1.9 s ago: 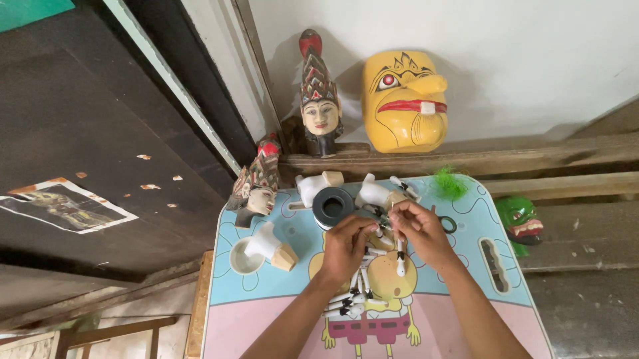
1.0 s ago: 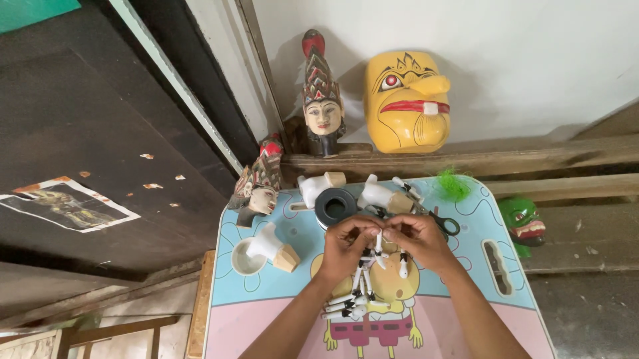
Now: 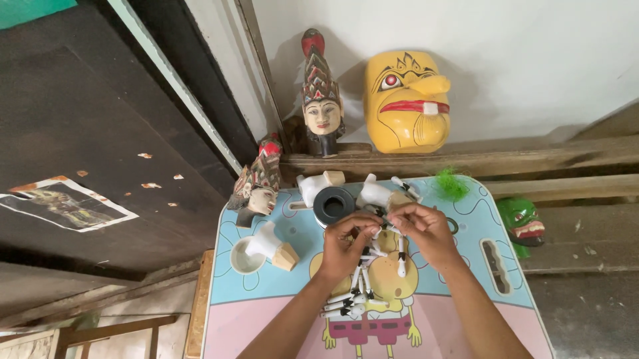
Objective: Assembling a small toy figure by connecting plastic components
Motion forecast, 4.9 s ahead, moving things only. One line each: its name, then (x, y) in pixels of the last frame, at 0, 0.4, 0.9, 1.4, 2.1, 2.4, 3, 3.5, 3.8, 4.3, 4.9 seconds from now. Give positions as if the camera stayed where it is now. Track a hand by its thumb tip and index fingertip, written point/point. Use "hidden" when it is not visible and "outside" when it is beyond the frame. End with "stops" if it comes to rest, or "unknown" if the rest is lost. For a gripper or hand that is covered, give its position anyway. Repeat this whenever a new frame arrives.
white puppet upper-arm piece: (375, 233) (376, 254) (377, 254) (376, 256) (376, 258) (376, 259) (377, 259) (375, 246) hidden hidden hidden
thin white string: (384, 223) (382, 227) (384, 237) (383, 235) (381, 237) (381, 237) (383, 238) (390, 220) (383, 226) stops
left hand: (379, 226)/(381, 227) (380, 226)/(382, 225) (381, 234)/(384, 233) (379, 232)/(381, 231) (380, 234)/(381, 232) (379, 233)/(380, 232) (380, 233)/(381, 232) (381, 230)/(384, 230) (382, 232)/(383, 228) (381, 232)/(375, 212) (379, 235)/(388, 225)
right hand: (393, 220)/(388, 215) (384, 229)/(381, 225) (387, 236)/(381, 231) (386, 235)/(384, 234) (387, 238)/(382, 233) (387, 241)/(380, 233) (387, 239)/(382, 235) (397, 216)/(393, 219) (387, 229)/(384, 228) (386, 233)/(384, 229) (388, 238)/(386, 234)

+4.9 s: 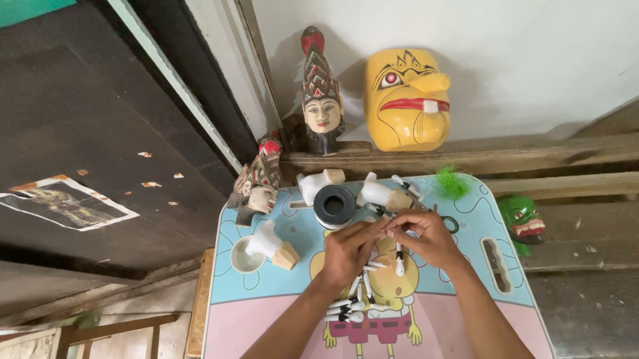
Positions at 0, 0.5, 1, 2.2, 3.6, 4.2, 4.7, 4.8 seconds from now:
thin white string: (385, 228) (382, 226) (379, 222) (378, 218) (378, 216) (378, 217) (379, 222) (379, 222)
left hand: (379, 234)/(388, 224) (375, 226)/(382, 224) (371, 221)/(374, 221) (367, 217)/(369, 217) (365, 219)/(367, 218) (369, 221)/(369, 220) (374, 226)/(376, 223) (377, 227)/(380, 224)
right hand: (388, 236)/(386, 233) (386, 231)/(381, 224) (385, 226)/(381, 223) (388, 221)/(384, 218) (390, 217)/(386, 216) (388, 220)/(385, 217) (384, 224)/(382, 220) (384, 223)/(380, 220)

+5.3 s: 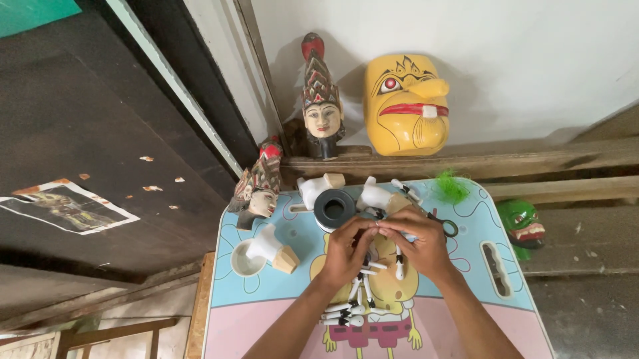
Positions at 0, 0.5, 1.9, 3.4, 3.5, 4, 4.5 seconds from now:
left hand: (377, 227)/(381, 226) (375, 226)/(378, 227) (376, 228)/(378, 227) (373, 224)/(374, 222) (372, 225)/(369, 221) (377, 231)/(381, 230) (374, 227)/(374, 221)

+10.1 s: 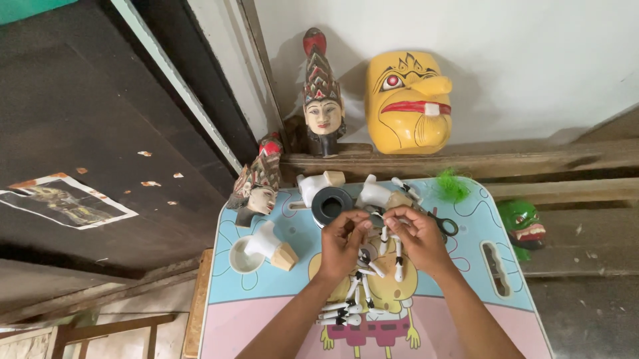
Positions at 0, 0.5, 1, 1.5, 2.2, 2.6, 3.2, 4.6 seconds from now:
thin white string: (377, 217) (395, 216) (385, 222) (382, 225) (376, 223) (373, 222) (378, 218) (382, 220)
left hand: (368, 223)/(369, 218) (375, 230)/(382, 224) (375, 228)/(380, 226) (376, 228)/(380, 226) (364, 224)/(371, 225) (347, 224)/(359, 223) (359, 223)/(366, 219) (367, 220)/(372, 219)
right hand: (390, 221)/(384, 220) (409, 209)/(405, 201) (382, 235)/(394, 193) (382, 238)/(379, 219) (384, 232)/(381, 221) (383, 233)/(381, 216) (396, 222)/(385, 220) (396, 225)/(392, 220)

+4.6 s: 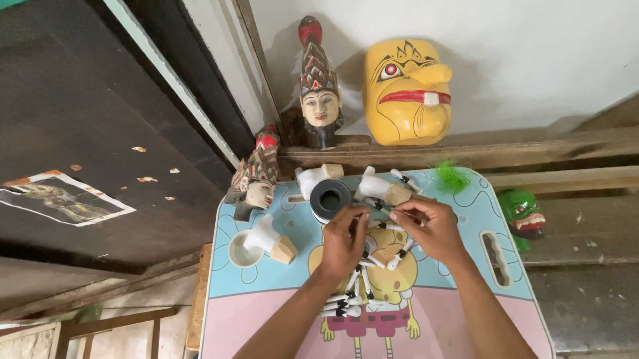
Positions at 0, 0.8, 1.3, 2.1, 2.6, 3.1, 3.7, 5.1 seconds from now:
white puppet forearm with hand and black band: (400, 255) (400, 255) (400, 255) (399, 255) (381, 220) (366, 214) (351, 207) (356, 205)
white puppet upper-arm piece: (392, 227) (410, 226) (409, 225) (396, 226) (415, 219) (409, 224) (401, 229) (399, 229)
thin white string: (380, 212) (381, 220) (385, 218) (394, 211) (391, 213) (381, 214) (376, 217) (375, 219)
left hand: (365, 213)/(370, 211) (378, 223)/(383, 220) (373, 221)/(376, 219) (407, 267)/(388, 257) (377, 225)/(376, 214) (382, 227)/(370, 208) (362, 211)/(364, 206) (365, 211)/(366, 201)
right hand: (394, 217)/(390, 212) (387, 225)/(383, 220) (391, 223)/(385, 221) (399, 209)/(397, 205) (394, 211)/(392, 211) (386, 214)/(382, 212) (382, 216)/(379, 216) (381, 217)/(376, 217)

